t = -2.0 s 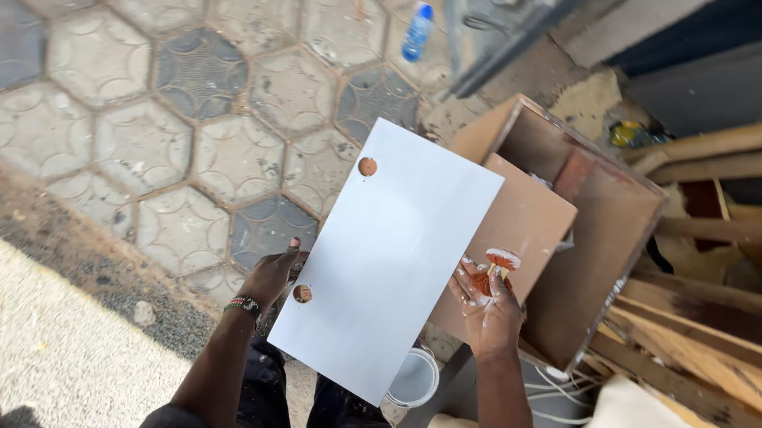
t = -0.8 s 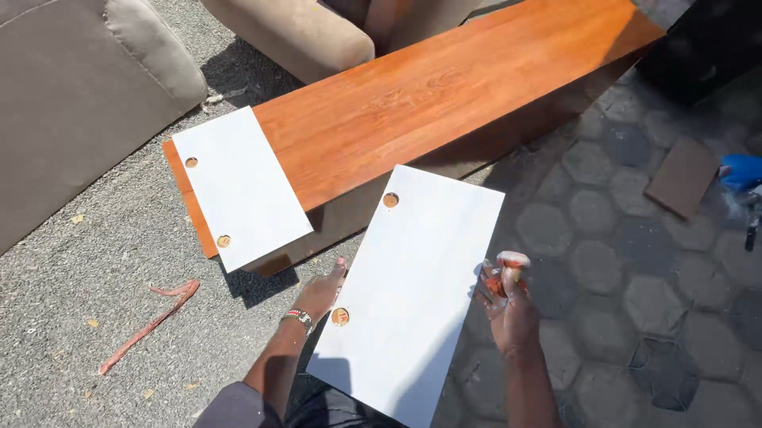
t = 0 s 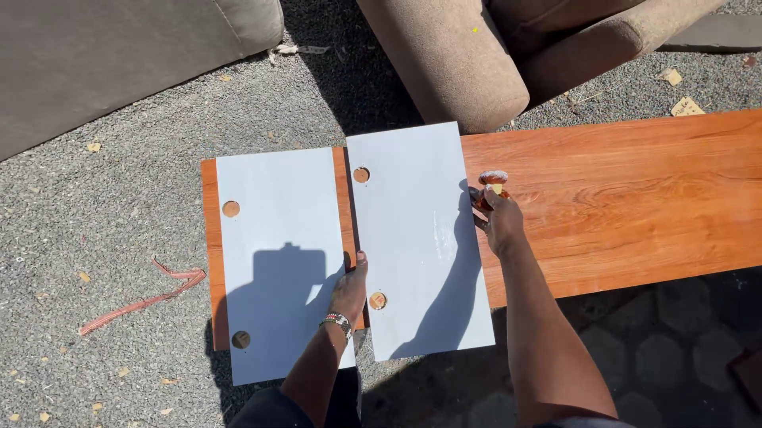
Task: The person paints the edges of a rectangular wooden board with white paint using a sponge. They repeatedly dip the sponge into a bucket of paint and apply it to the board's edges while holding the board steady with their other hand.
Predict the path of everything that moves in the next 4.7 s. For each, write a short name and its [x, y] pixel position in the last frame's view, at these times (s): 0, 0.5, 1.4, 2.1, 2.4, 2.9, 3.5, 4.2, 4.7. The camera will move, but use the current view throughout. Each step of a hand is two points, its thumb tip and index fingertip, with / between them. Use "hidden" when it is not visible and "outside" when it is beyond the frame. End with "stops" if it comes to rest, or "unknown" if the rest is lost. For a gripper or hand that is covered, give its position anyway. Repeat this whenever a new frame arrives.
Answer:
white painted board with two holes: [418, 240] [416, 235] [402, 229] [402, 229] hidden hidden hidden hidden hidden
round sponge applicator with orange handle: [493, 187] [481, 183] [504, 329] outside outside outside hidden hidden hidden
left hand: [361, 246]/[365, 265] [370, 232]/[372, 264] [392, 283]/[375, 283] outside outside outside outside unknown
right hand: [484, 186]/[477, 189] [472, 182]/[472, 188] [505, 326]/[495, 325] outside outside outside unknown

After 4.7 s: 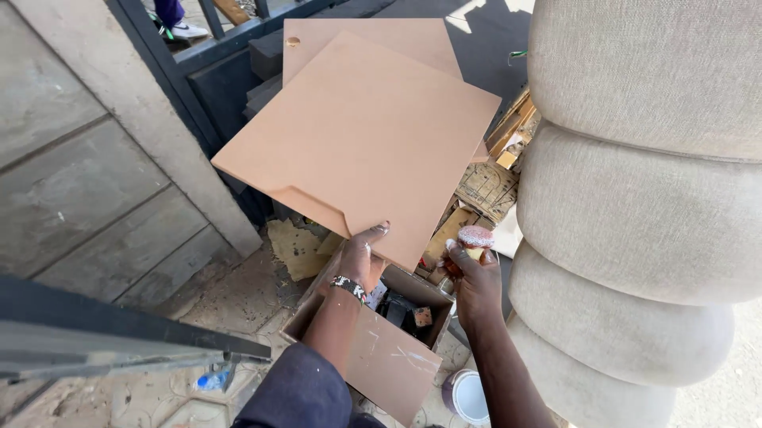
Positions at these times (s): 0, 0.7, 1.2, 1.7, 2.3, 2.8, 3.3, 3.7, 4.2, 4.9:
round sponge applicator with orange handle: [472, 245] [594, 415] outside outside outside outside [513, 364] [433, 307] [442, 335] [448, 417]
large tan wooden board with hinge holes: [361, 143] [416, 318] outside outside outside outside outside [391, 387] [365, 362] [372, 368]
left hand: [391, 226]/[385, 218] [440, 414]/[413, 384] outside outside outside outside outside outside [342, 395]/[323, 389] [428, 401]/[407, 364]
right hand: [449, 243]/[455, 244] [572, 416]/[558, 403] outside outside outside outside [494, 364]/[508, 371] [420, 310]/[428, 314] [428, 339]/[430, 334] [433, 416]/[435, 422]

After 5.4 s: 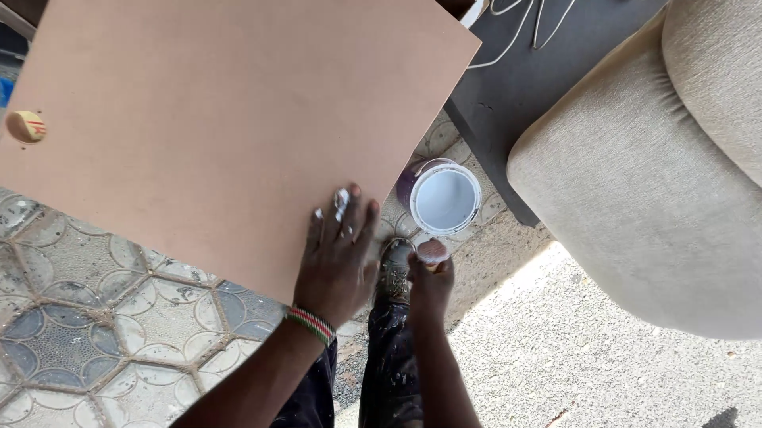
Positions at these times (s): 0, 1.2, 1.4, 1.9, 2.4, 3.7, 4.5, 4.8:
round sponge applicator with orange handle: [432, 253] [437, 229] [433, 232] [448, 202] [439, 189] [457, 174] [423, 183] [450, 118]
large tan wooden board with hinge holes: [220, 113] [326, 86] [326, 86] [326, 86] [326, 86] [326, 86] [358, 95] [370, 81]
left hand: [373, 264]/[378, 203] [396, 152]/[414, 126] [410, 177]/[422, 166] [419, 236]/[417, 218] [424, 234]/[414, 218] [458, 184]/[473, 163] [400, 108]/[378, 52] [397, 118]/[374, 54]
right hand: [410, 260]/[428, 251] [445, 230]/[442, 223] [440, 230]/[436, 228] [438, 202]/[444, 196] [440, 190]/[441, 196] [464, 178]/[458, 165] [417, 178]/[427, 179] [445, 116]/[451, 107]

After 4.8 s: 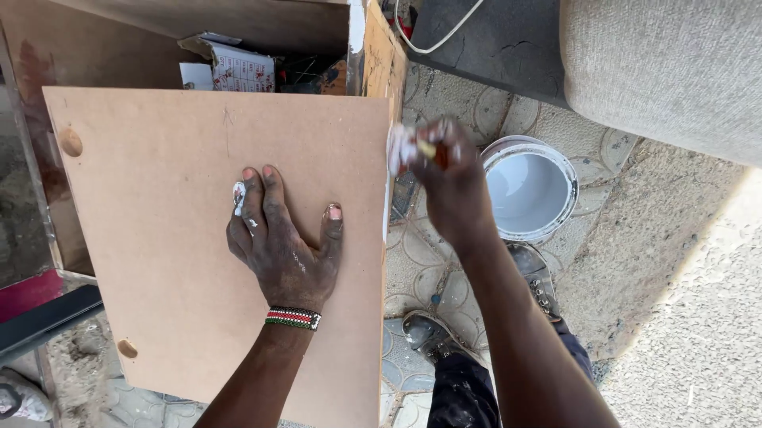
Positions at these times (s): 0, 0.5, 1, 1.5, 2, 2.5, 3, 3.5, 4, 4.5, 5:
round sponge applicator with orange handle: [414, 149] [410, 177] [405, 223] [401, 279] [406, 238] [404, 244] [410, 125] [413, 204] [419, 232] [402, 241] [424, 81]
right hand: [405, 153]/[409, 135] [408, 177]/[409, 169] [408, 222]/[411, 209] [396, 284]/[402, 280] [401, 240]/[408, 240] [398, 238]/[398, 249] [404, 124]/[417, 128] [412, 212]/[431, 188] [425, 228]/[411, 217] [392, 225]/[379, 224] [432, 68]/[400, 61]

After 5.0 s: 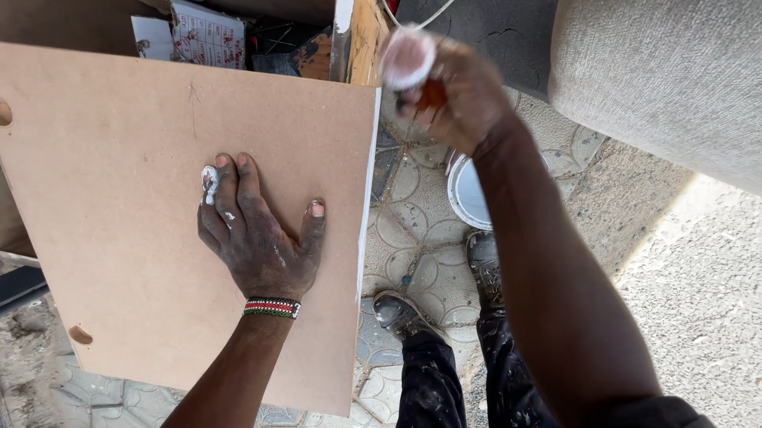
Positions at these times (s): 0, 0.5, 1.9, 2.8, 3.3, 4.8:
round sponge applicator with orange handle: [411, 68] [350, 337] [379, 289] [374, 304] [436, 23] [392, 221]
left hand: [315, 201]/[241, 161] [289, 208]/[238, 161] [317, 210]/[251, 163] [324, 211]/[253, 166] [319, 208]/[253, 164] [320, 205]/[258, 162]
right hand: [421, 56]/[387, 43] [351, 356]/[337, 350] [381, 281]/[373, 278] [374, 301]/[372, 309] [440, 24]/[439, 25] [399, 217]/[372, 214]

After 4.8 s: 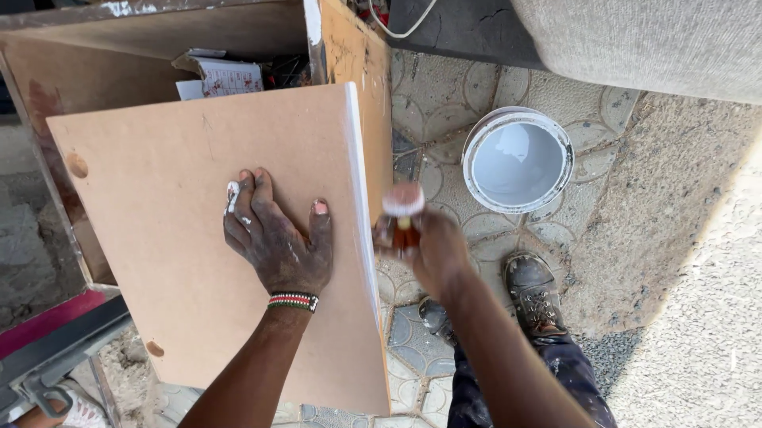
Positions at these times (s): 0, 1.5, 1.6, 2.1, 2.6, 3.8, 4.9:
round sponge applicator with orange handle: [404, 214] [422, 47] [407, 124] [412, 237] [400, 81] [511, 245] [630, 187]
left hand: [322, 203]/[264, 173] [338, 232]/[282, 192] [339, 230]/[281, 190] [346, 232]/[283, 193] [343, 230]/[285, 190] [334, 231]/[286, 196] [506, 276]/[490, 264]
right hand: [409, 208]/[384, 210] [430, 44]/[427, 47] [394, 127]/[418, 125] [408, 233]/[417, 235] [399, 81]/[408, 64] [505, 239]/[507, 243] [626, 188]/[634, 184]

